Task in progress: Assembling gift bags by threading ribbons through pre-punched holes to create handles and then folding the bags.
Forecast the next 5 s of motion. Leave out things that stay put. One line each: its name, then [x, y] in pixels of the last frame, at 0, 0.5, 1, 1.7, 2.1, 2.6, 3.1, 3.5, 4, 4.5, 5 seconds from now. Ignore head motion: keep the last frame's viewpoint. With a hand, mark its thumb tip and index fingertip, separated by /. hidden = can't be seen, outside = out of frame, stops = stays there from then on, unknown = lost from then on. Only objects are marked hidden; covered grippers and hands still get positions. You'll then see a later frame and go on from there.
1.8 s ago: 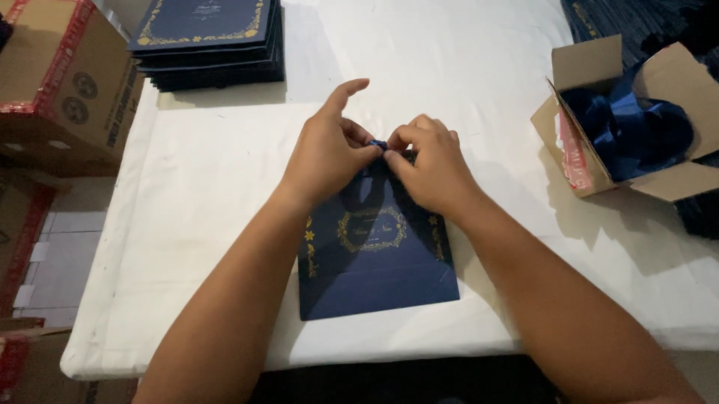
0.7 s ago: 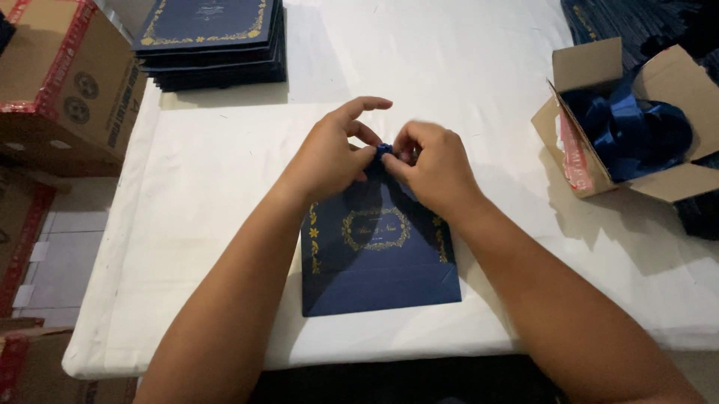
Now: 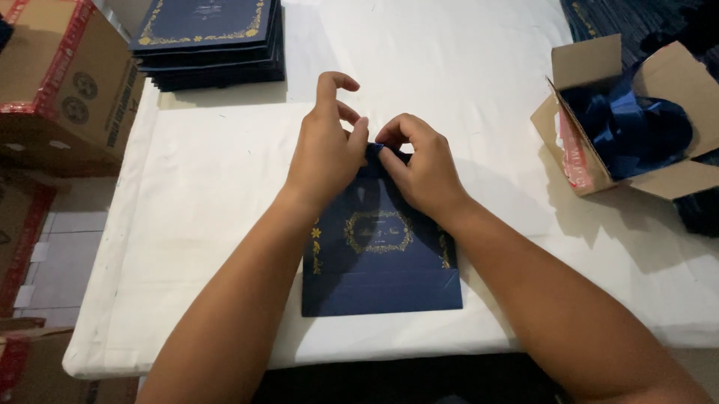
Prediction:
navy gift bag with gold print: [380, 233] [382, 228] [383, 231] [388, 233] [388, 237] [389, 237] [390, 237] [396, 238] [396, 240] [392, 243] [388, 243]
blue satin ribbon handle: [374, 154] [379, 150] [384, 145] [387, 148] [380, 140] [380, 134] [390, 138] [389, 129] [389, 134] [401, 118] [411, 137]
left hand: [361, 121]/[354, 94] [357, 112]/[336, 84] [379, 135]/[387, 130] [378, 141]/[381, 140] [368, 128]/[373, 132] [369, 115]/[375, 126] [381, 127]/[386, 130] [377, 119]/[382, 120] [378, 119]/[383, 125] [408, 150]/[420, 132] [398, 148]/[403, 154]
right hand: [385, 150]/[381, 144] [389, 139]/[388, 135] [391, 143]/[389, 137] [390, 149]/[386, 139] [391, 146]/[380, 131] [388, 132]/[375, 129] [392, 141]/[385, 153] [399, 132]/[388, 150] [395, 133]/[388, 149] [399, 119]/[398, 118] [391, 143]/[404, 127]

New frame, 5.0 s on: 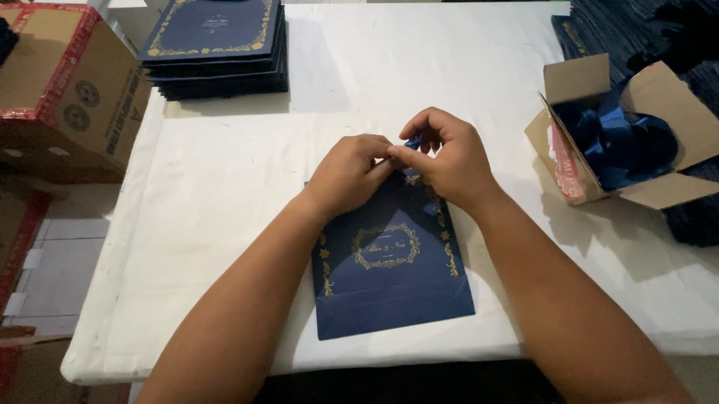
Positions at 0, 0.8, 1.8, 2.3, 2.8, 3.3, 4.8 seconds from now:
blue satin ribbon handle: [410, 147] [413, 140] [405, 145] [410, 148] [399, 137] [404, 141] [409, 136]
left hand: [398, 158]/[402, 164] [402, 149]/[408, 142] [402, 152]/[409, 149] [398, 153]/[407, 148] [397, 144]/[406, 144] [399, 147]/[407, 148] [399, 146]/[404, 139]
right hand: [391, 153]/[404, 138] [400, 146]/[408, 136] [378, 176]/[394, 137] [401, 146]/[407, 143] [411, 129]/[407, 130] [420, 115]/[421, 127] [400, 165]/[406, 117]

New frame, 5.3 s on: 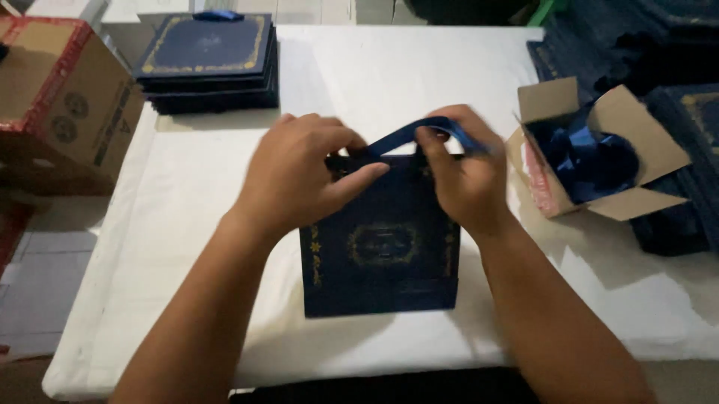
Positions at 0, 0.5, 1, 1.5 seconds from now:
navy gift bag with gold print: [382, 238] [467, 340] [452, 337] [433, 298]
blue satin ribbon handle: [413, 131] [486, 292] [448, 368] hidden
left hand: [382, 169]/[366, 151] outside/[413, 397] outside [414, 369]/[374, 358]
right hand: [423, 127]/[422, 127] [484, 270]/[487, 253] [478, 357]/[458, 339] [484, 340]/[446, 302]

